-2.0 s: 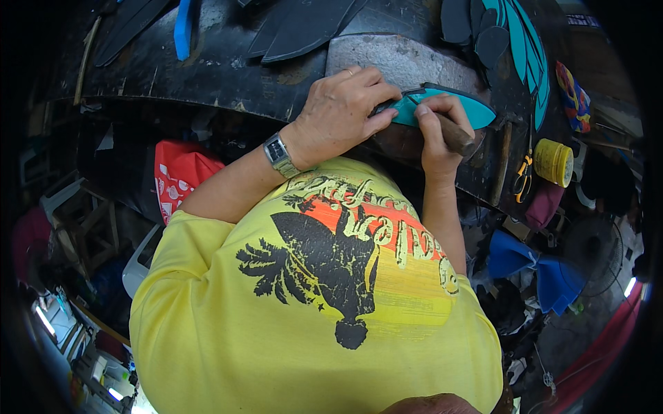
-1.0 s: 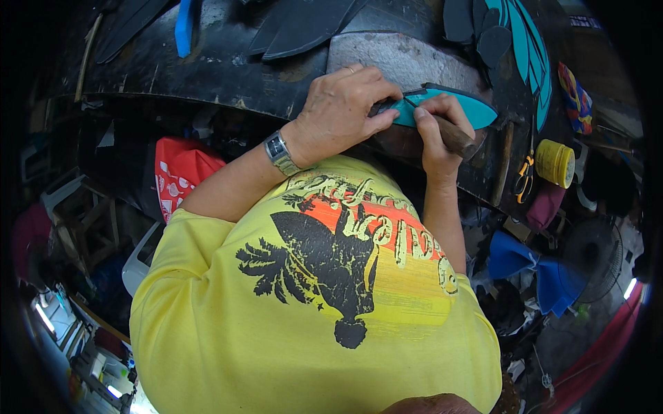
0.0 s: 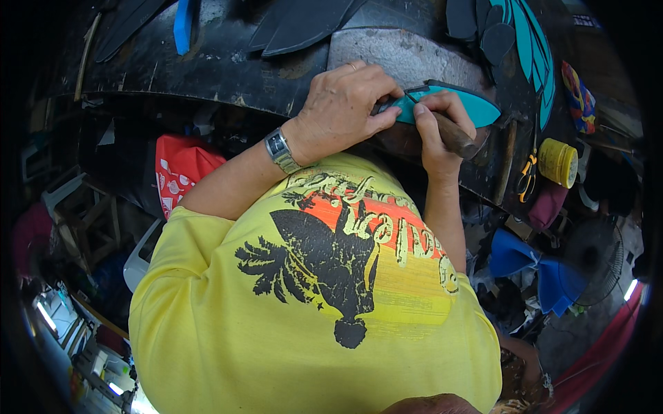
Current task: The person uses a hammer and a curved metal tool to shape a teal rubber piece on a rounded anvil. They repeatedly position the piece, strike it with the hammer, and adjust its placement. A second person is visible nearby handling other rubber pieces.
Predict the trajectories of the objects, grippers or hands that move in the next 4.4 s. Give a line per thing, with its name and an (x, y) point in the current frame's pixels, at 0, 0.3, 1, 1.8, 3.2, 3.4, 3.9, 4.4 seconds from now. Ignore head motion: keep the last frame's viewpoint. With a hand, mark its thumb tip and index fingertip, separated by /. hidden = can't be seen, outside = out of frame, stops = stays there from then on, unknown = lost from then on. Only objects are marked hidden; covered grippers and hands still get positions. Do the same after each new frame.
wooden-handled metal awl tool: (446, 129) (443, 126) (441, 110) (445, 112) (442, 114) (440, 115) (432, 119) (446, 116)
left hand: (393, 112)/(391, 98) (393, 109)/(392, 94) (390, 89)/(389, 76) (390, 91)/(388, 80) (386, 95)/(386, 84) (386, 95)/(386, 82) (378, 99)/(382, 87) (379, 98)/(381, 89)
right hand: (416, 105)/(421, 108) (412, 103)/(419, 105) (410, 85)/(417, 90) (412, 87)/(418, 91) (410, 92)/(416, 94) (407, 93)/(414, 95) (403, 98)/(411, 99) (411, 96)/(417, 97)

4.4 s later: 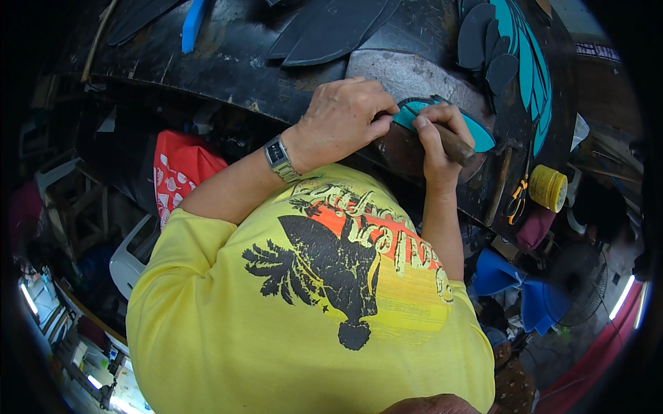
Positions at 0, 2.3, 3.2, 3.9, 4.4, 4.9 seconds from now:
teal rubber piece with black backing: (442, 123) (442, 128) (430, 121) (441, 125) (449, 135) (459, 167)
wooden-handled hammer: (503, 177) (505, 181) (464, 153) (501, 148) (468, 148) (514, 176)
left hand: (387, 119)/(390, 110) (378, 136)/(390, 115) (388, 171)/(405, 129) (391, 173)/(411, 129) (403, 173)/(431, 132) (425, 170)/(443, 153)
right hand: (418, 119)/(422, 121) (489, 156)/(496, 154) (427, 168)/(446, 142) (458, 161)/(482, 132) (452, 161)/(469, 137) (496, 184)/(518, 172)

